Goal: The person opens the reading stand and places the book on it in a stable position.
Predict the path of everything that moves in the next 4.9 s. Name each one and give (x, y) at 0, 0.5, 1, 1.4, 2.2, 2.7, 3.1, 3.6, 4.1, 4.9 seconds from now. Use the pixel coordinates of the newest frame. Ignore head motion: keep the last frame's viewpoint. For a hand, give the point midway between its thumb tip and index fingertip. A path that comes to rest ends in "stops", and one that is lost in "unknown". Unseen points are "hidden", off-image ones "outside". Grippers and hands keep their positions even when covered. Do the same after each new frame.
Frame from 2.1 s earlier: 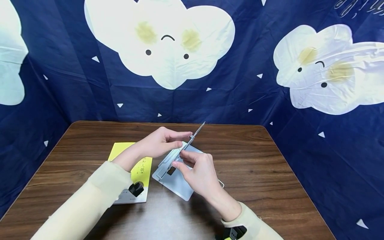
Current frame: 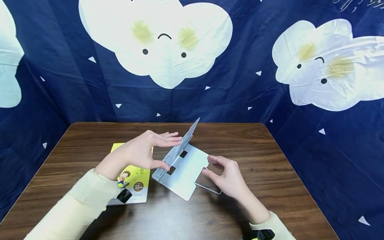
right hand: (200, 165) (209, 172) (212, 181) (213, 186) (214, 184) (213, 177) (208, 171) (203, 168) (198, 166) (193, 162)

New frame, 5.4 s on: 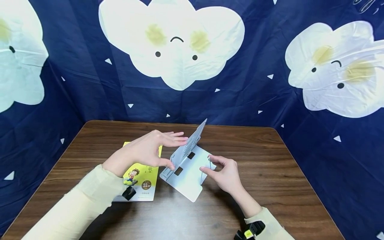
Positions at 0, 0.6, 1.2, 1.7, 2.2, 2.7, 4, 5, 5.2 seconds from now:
light blue folding reading stand: (187, 159) (187, 160) (188, 161) (189, 161) (190, 162) (194, 166) (197, 173) stops
left hand: (176, 156) (179, 159) (182, 161) (184, 163) (187, 165) (194, 172) (200, 182) stops

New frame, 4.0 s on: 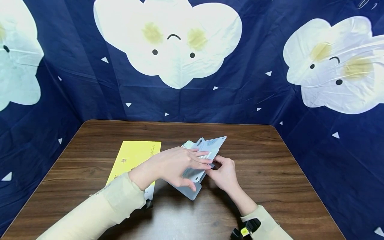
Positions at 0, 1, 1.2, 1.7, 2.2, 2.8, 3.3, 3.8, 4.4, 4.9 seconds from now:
light blue folding reading stand: (196, 172) (196, 172) (196, 171) (195, 168) (193, 165) stops
left hand: (198, 180) (199, 178) (199, 177) (195, 174) (192, 168) (185, 159) (187, 150) (194, 142) (207, 136) (217, 138)
right hand: (199, 164) (199, 164) (199, 164) (201, 165) (203, 165) (207, 168) (209, 172) (204, 178) (195, 183) (191, 182)

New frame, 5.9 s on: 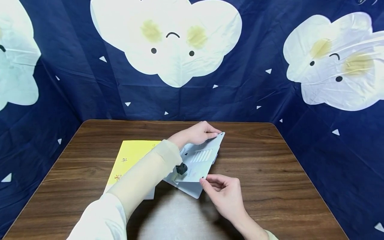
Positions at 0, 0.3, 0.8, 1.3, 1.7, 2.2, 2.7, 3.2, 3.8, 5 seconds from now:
left hand: (215, 134) (213, 133) (211, 132) (207, 131) (205, 131) (201, 130) (197, 130) (192, 131) (189, 131) (181, 133)
right hand: (195, 181) (199, 181) (204, 181) (210, 180) (214, 179) (219, 176) (222, 172) (225, 167) (228, 161) (229, 150)

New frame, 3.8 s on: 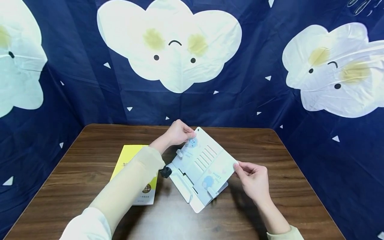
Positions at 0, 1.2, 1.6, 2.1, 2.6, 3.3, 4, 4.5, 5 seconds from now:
left hand: (190, 136) (182, 138) (179, 139) (177, 140) (175, 142) (173, 144) (172, 145) (165, 145) (136, 150)
right hand: (229, 165) (230, 155) (228, 152) (227, 148) (226, 145) (223, 141) (222, 140) (226, 139) (208, 149)

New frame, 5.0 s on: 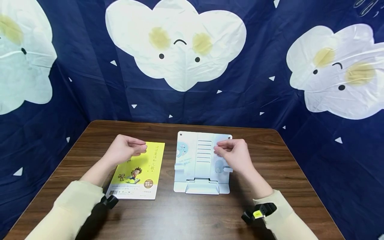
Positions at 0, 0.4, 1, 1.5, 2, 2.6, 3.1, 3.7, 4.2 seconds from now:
left hand: (140, 147) (121, 153) (106, 165) (106, 170) (108, 169) (110, 170) (109, 171) (108, 168) (105, 168)
right hand: (210, 148) (184, 160) (157, 181) (154, 181) (152, 181) (149, 187) (148, 184) (148, 181) (148, 180)

